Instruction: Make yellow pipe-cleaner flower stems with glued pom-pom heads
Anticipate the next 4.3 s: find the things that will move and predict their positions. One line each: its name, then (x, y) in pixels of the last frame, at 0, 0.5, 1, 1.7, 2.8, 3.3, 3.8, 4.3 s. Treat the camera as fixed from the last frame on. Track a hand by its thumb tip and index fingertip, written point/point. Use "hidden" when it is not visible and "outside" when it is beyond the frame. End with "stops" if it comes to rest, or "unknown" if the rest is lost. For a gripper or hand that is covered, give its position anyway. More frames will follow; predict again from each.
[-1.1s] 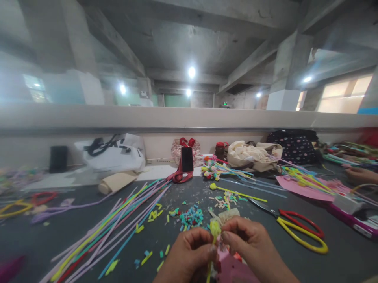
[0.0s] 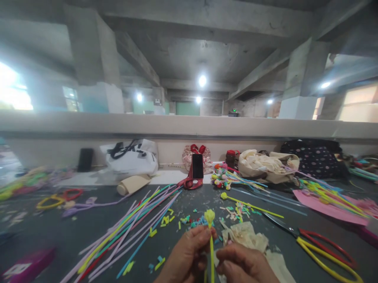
yellow pipe-cleaner flower stem: (212, 253) (224, 251) (227, 253) (234, 271) (195, 273) (207, 266) (217, 267) (219, 271)
short yellow pipe-cleaner piece: hidden hidden (206, 274) (206, 274) hidden (225, 243) (221, 244) (223, 250)
left hand: (213, 232)/(214, 239) (216, 233)/(218, 242) (216, 237)/(210, 244) (212, 231)/(211, 242) (206, 225)/(204, 235) (213, 230)/(212, 245) (220, 238)/(220, 250) (224, 242)/(222, 259)

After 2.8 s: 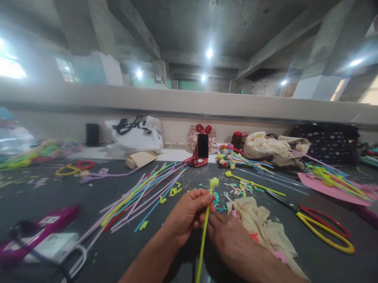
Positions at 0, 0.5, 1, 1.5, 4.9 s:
yellow pipe-cleaner flower stem: (204, 233) (215, 229) (224, 230) (226, 233) (220, 217)
short yellow pipe-cleaner piece: hidden (232, 212) (228, 212) (230, 217) (224, 207)
left hand: (214, 196)/(212, 205) (221, 201)/(219, 213) (227, 208)/(226, 217) (232, 211)/(229, 224) (221, 202)/(226, 214)
right hand: (212, 234)/(204, 234) (237, 211)/(232, 217) (231, 212)/(232, 219) (232, 214)/(233, 223) unknown

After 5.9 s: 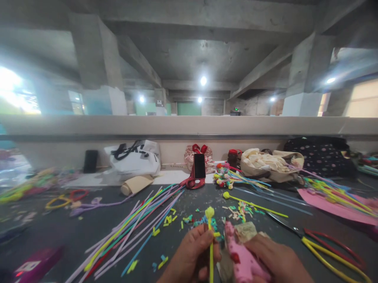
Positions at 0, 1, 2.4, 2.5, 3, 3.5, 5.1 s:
yellow pipe-cleaner flower stem: (211, 250) (227, 271) outside outside outside (224, 275) (222, 255)
short yellow pipe-cleaner piece: (217, 234) (240, 252) (248, 272) (248, 272) (247, 262) (242, 248) hidden
left hand: (214, 229)/(216, 241) (232, 246)/(234, 264) outside outside (234, 281)/outside (235, 263)/(230, 282) (223, 242)/(231, 252)

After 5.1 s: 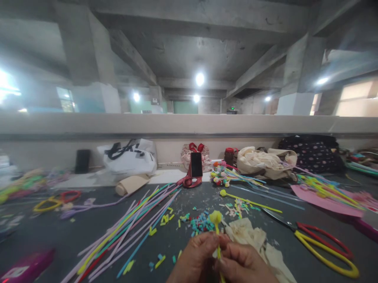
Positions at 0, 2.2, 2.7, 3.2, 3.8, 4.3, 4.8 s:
yellow pipe-cleaner flower stem: (219, 252) (179, 260) (173, 269) (161, 270) (158, 266) (162, 266) (161, 268)
left hand: (220, 238)/(228, 248) (186, 212)/(186, 213) (181, 209)/(181, 210) (179, 207)/(179, 208) (170, 206)/(171, 208) (175, 208)/(176, 213) (175, 209)/(177, 213)

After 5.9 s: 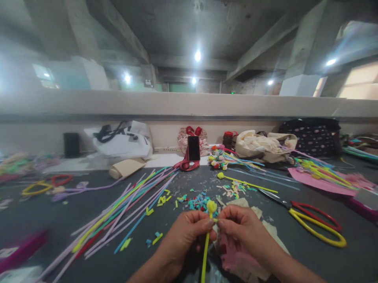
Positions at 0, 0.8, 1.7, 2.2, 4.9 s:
yellow pipe-cleaner flower stem: (207, 244) (206, 252) (207, 257) (206, 254) (204, 237)
pink hot glue gun: (237, 257) (237, 257) (235, 245) (256, 206) hidden
short yellow pipe-cleaner piece: (216, 221) (217, 229) hidden hidden (211, 217)
left hand: (216, 218)/(213, 231) (219, 230)/(215, 240) (218, 227)/(214, 233) (216, 227)/(214, 234) (210, 217)/(213, 230)
right hand: (217, 222)/(220, 229) (220, 231)/(220, 235) (251, 256)/(252, 254) (267, 210)/(265, 218) unknown

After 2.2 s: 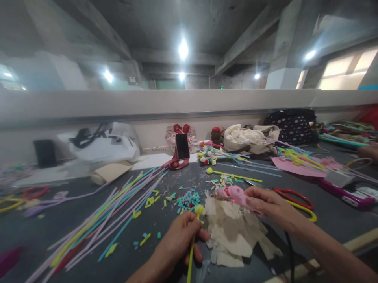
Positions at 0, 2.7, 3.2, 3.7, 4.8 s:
yellow pipe-cleaner flower stem: (192, 248) (188, 232) (188, 231) (183, 231) (194, 237)
pink hot glue gun: (237, 197) hidden hidden hidden (219, 250)
short yellow pipe-cleaner piece: hidden (195, 212) (195, 212) (194, 209) (209, 216)
left hand: (202, 221)/(200, 227) (195, 212)/(197, 224) (195, 212)/(198, 226) (193, 210)/(192, 220) (202, 216)/(203, 228)

